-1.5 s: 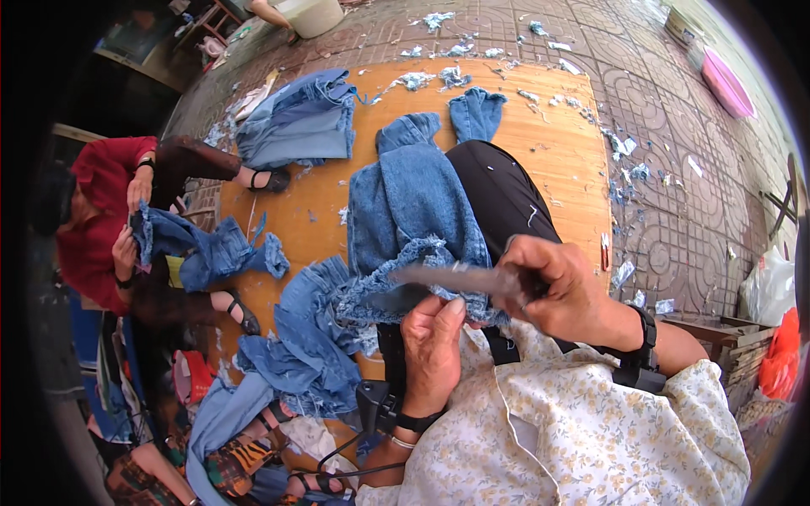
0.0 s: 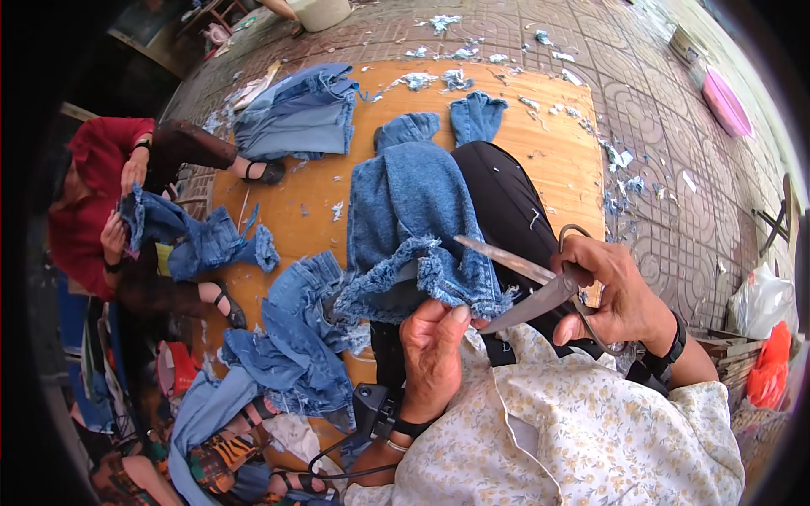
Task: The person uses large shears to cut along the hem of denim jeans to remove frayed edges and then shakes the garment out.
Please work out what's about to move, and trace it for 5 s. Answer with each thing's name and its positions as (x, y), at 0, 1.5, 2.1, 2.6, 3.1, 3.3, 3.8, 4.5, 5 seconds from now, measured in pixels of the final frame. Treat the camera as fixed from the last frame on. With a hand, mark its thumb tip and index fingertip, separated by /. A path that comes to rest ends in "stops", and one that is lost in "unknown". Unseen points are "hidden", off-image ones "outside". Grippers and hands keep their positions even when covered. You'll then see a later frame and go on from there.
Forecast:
large metal shears: (557, 285) (582, 217) (581, 188) (558, 204) (563, 228) (565, 240) stops
blue jeans with frayed hem: (415, 221) (411, 224) (415, 205) (354, 171) (338, 168) (318, 168) (364, 78) outside (507, 21)
left hand: (456, 310)/(477, 313) (479, 322)/(492, 316) (429, 324)/(410, 257) (243, 255)/(243, 236) (152, 178)/(170, 173) (118, 132)/(143, 124) unknown
right hand: (551, 351)/(568, 274) (586, 223)/(575, 245) (566, 219)/(567, 239) (548, 203)/(561, 223) (530, 225)/(533, 213) (473, 187)/(472, 181) outside unknown

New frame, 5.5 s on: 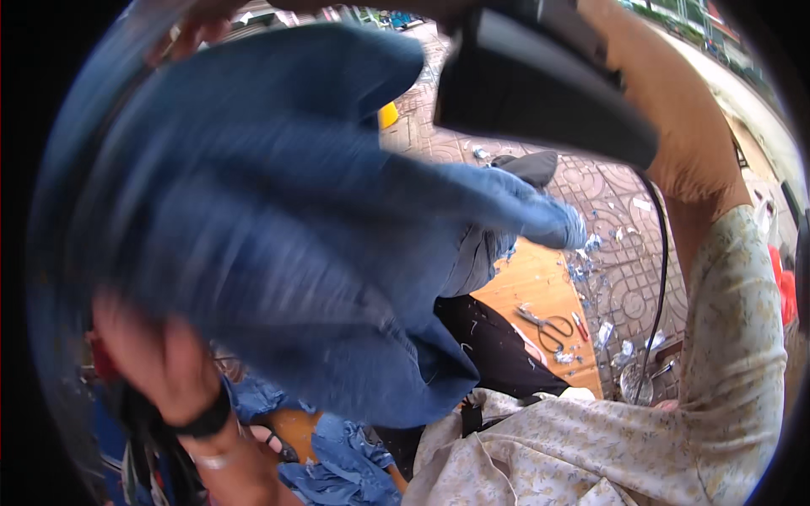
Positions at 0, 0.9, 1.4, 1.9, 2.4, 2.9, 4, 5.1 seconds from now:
large metal shears: (544, 326) (544, 326) (544, 326) (540, 327) (576, 287) (534, 279) (418, 240) (411, 349)
blue jeans with frayed hem: (316, 228) (427, 389) (466, 346) (502, 342) (532, 283) (449, 335) (423, 379) (390, 371)
left hand: (152, 237)/(145, 208) (239, 411)/(243, 406) (389, 314)/(389, 314) (520, 316)/(539, 315) (499, 268)/(513, 268) (414, 269)/(428, 263) (430, 429)/(420, 405) (447, 387)/(437, 361)
right hand: (203, 10)/(187, 14) (546, 333)/(547, 327) (550, 346)/(554, 336) (550, 350)/(553, 348) (569, 329)/(574, 323) (537, 339)/(549, 327) (437, 259)/(447, 252) (455, 389)/(475, 367)

